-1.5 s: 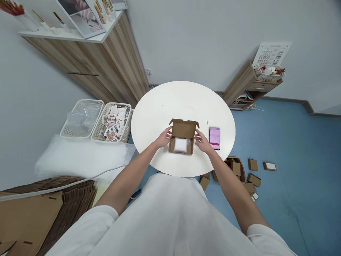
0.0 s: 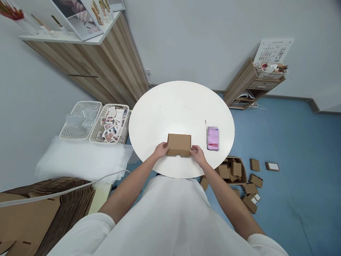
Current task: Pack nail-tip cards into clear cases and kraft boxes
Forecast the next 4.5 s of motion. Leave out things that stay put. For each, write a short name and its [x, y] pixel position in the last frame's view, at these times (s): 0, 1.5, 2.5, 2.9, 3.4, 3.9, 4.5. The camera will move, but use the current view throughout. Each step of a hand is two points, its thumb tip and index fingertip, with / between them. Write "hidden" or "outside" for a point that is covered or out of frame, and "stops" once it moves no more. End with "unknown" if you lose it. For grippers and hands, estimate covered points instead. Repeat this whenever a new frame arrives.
left hand: [169, 147]/[169, 145] [169, 147]/[167, 137] [165, 146]/[168, 138] [165, 147]/[168, 139] [165, 148]/[168, 139] [166, 141]/[166, 139] [169, 148]/[170, 142]
right hand: [191, 151]/[192, 147] [191, 145]/[190, 142] [191, 143]/[189, 143] [191, 143]/[189, 142] [191, 144]/[190, 141] [190, 145]/[191, 144] [194, 149]/[192, 145]

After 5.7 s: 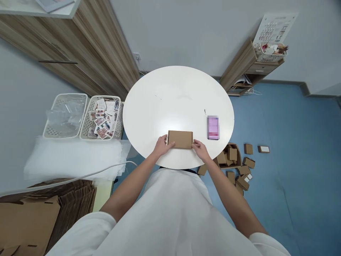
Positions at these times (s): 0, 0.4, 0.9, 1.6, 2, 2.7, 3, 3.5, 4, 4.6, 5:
kraft cardboard box: [180, 139] [181, 140] [181, 140] [220, 145] [263, 162] [260, 159] hidden hidden hidden hidden hidden
left hand: [173, 144]/[167, 136] [173, 145]/[170, 135] [171, 144]/[171, 136] [213, 148]/[206, 135] [261, 159]/[253, 150] [244, 151]/[239, 139] [210, 145]/[207, 138] [155, 158]/[154, 155] [127, 158]/[123, 155] [86, 142]/[85, 141] [82, 136]/[88, 138]
right hand: [193, 145]/[194, 140] [191, 145]/[193, 138] [192, 145]/[192, 138] [228, 157]/[230, 148] [267, 173]/[268, 169] [259, 166]/[258, 160] [230, 153]/[227, 147] [173, 152]/[170, 149] [145, 151]/[140, 149] [111, 138]/[106, 135] [96, 132]/[91, 131]

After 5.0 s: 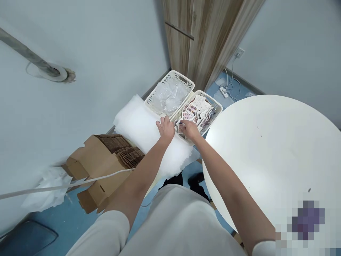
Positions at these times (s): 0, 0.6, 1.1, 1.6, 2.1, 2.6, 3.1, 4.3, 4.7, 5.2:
nail-tip card: hidden [183, 127] [182, 120] [206, 139] [226, 160] [221, 149] [220, 138] [224, 140] stops
left hand: [173, 125]/[173, 127] [172, 122]/[173, 124] [175, 123]/[176, 124] [199, 140]/[199, 131] [218, 163]/[224, 151] [213, 152]/[217, 142] [214, 141]/[218, 132] [212, 141]/[217, 136] [218, 137]/[226, 133] [216, 138]/[221, 134]
right hand: [184, 128]/[180, 123] [185, 125]/[183, 116] [187, 124]/[188, 118] [212, 146]/[215, 138] [229, 171]/[234, 157] [223, 158]/[225, 148] [223, 146]/[226, 137] [230, 149]/[231, 140] [225, 153]/[226, 148] [228, 148]/[233, 141]

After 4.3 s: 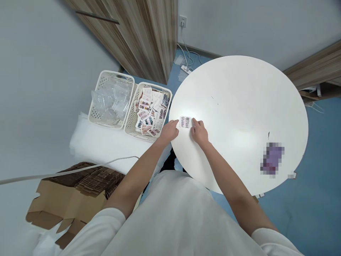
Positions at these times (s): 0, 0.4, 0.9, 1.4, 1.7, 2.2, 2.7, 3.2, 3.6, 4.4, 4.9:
left hand: [175, 129]/[179, 121] [179, 122]/[185, 115] [177, 124]/[182, 118] [177, 124]/[179, 118] [177, 124]/[181, 116] [176, 123]/[181, 115] [179, 136]/[180, 125] [157, 146]/[153, 136] [126, 135]/[119, 129] [96, 102]/[95, 92] [91, 103]/[93, 95]
right hand: [194, 128]/[193, 119] [189, 135]/[191, 129] [190, 129]/[195, 120] [189, 127]/[193, 118] [187, 126]/[190, 117] [187, 127]/[190, 116] [192, 139]/[196, 128] [178, 145]/[174, 139] [145, 136]/[143, 133] [96, 116]/[99, 99] [100, 118]/[102, 100]

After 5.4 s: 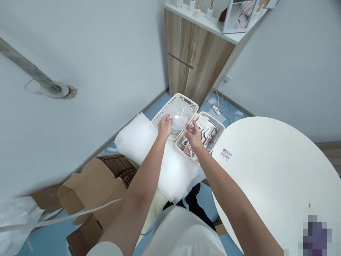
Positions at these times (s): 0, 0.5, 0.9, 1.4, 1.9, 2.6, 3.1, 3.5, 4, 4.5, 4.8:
clear plastic hinged case: [180, 124] [211, 153] [260, 204] outside outside outside outside outside outside outside outside
left hand: [170, 119]/[169, 114] [207, 151]/[204, 143] [254, 204]/[245, 196] outside/[299, 236] outside/[303, 244] outside/[299, 234] outside/[312, 245] outside/[319, 248] outside/[324, 253] outside/[314, 236] outside/[302, 242]
right hand: [186, 132]/[193, 120] [220, 163]/[225, 152] [273, 212]/[273, 201] outside/[311, 251] outside outside outside outside outside outside outside

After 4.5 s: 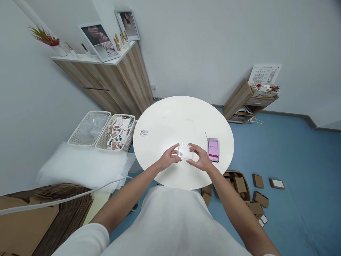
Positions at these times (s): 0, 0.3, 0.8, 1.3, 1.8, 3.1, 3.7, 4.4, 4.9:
left hand: [181, 159]/[180, 145] [179, 155]/[179, 153] [178, 154]/[179, 151] [178, 155]/[178, 154] [180, 155]/[180, 154] [177, 165]/[178, 156] [164, 164]/[161, 159] [140, 139]/[140, 132] [139, 137]/[142, 130]
right hand: [188, 162]/[189, 150] [188, 162]/[188, 150] [193, 145]/[190, 143] [191, 144]/[191, 142] [190, 167]/[192, 150] [186, 166]/[187, 154] [186, 166]/[192, 152] [152, 144]/[153, 135] [148, 139]/[150, 132]

